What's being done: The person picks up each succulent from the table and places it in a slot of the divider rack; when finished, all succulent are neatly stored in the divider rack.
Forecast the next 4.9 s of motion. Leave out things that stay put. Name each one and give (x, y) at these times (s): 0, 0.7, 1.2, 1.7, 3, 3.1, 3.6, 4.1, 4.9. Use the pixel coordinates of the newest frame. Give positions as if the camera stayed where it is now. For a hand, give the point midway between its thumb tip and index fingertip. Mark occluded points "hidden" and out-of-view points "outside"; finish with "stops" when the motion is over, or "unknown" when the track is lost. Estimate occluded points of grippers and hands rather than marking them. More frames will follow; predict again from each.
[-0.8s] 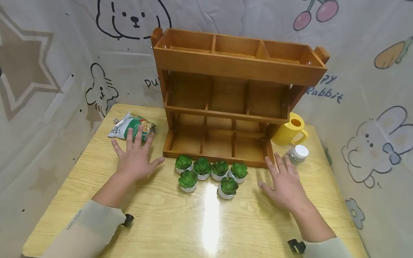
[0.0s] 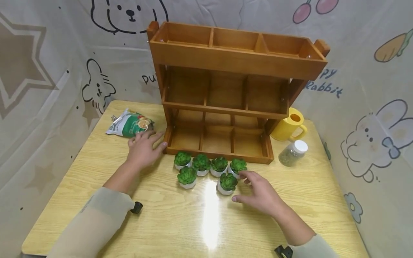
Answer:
green succulent in white pot: (226, 184) (225, 184) (225, 185) (227, 185) (241, 164) (242, 162) (250, 149) (260, 135) (270, 112)
right hand: (234, 183) (224, 182) (225, 182) (227, 183) (241, 164) (242, 163) (250, 150) (260, 136) (269, 114)

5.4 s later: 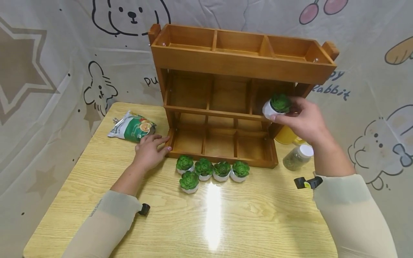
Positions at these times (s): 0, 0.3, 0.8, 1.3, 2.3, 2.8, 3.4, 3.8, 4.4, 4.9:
right hand: (276, 108) (274, 105) (272, 106) (271, 108) (280, 115) (282, 125) (271, 141) (264, 151) (254, 164) (247, 170)

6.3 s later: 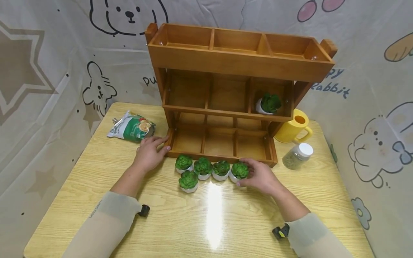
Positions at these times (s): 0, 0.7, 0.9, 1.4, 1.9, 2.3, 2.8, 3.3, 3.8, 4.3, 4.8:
green succulent in white pot: (239, 173) (240, 173) (241, 173) (241, 169) (240, 163) (241, 155) (242, 140) (243, 125) (242, 110) (239, 99) (233, 97)
right hand: (237, 171) (238, 172) (239, 172) (240, 169) (239, 163) (239, 156) (241, 142) (242, 126) (240, 112) (237, 100) (233, 98)

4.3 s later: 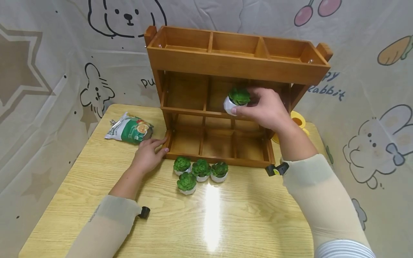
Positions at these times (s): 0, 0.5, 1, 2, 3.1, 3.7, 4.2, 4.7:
green succulent in white pot: (237, 101) (231, 99) (228, 100) stops
right hand: (235, 102) (231, 100) (227, 100) (229, 103) (237, 115) (231, 147) (227, 164) (224, 168)

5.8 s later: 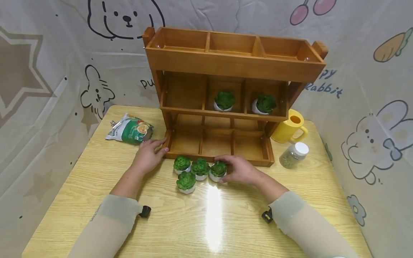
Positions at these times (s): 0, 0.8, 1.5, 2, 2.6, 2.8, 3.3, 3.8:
green succulent in white pot: (217, 171) (217, 165) (209, 149) (200, 128) (191, 103) (189, 99) (188, 97) (186, 98)
right hand: (216, 169) (216, 163) (208, 149) (200, 128) (190, 103) (188, 100) (185, 96) (183, 99)

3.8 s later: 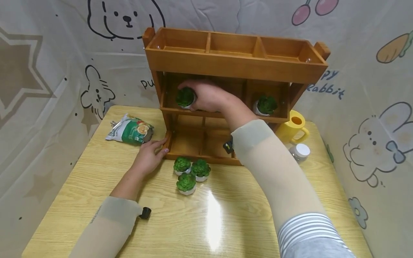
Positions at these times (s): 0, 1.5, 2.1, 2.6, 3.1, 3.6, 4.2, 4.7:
right hand: (184, 100) (198, 103) (203, 117) (205, 128) (205, 147) (204, 160) (202, 167) (201, 168)

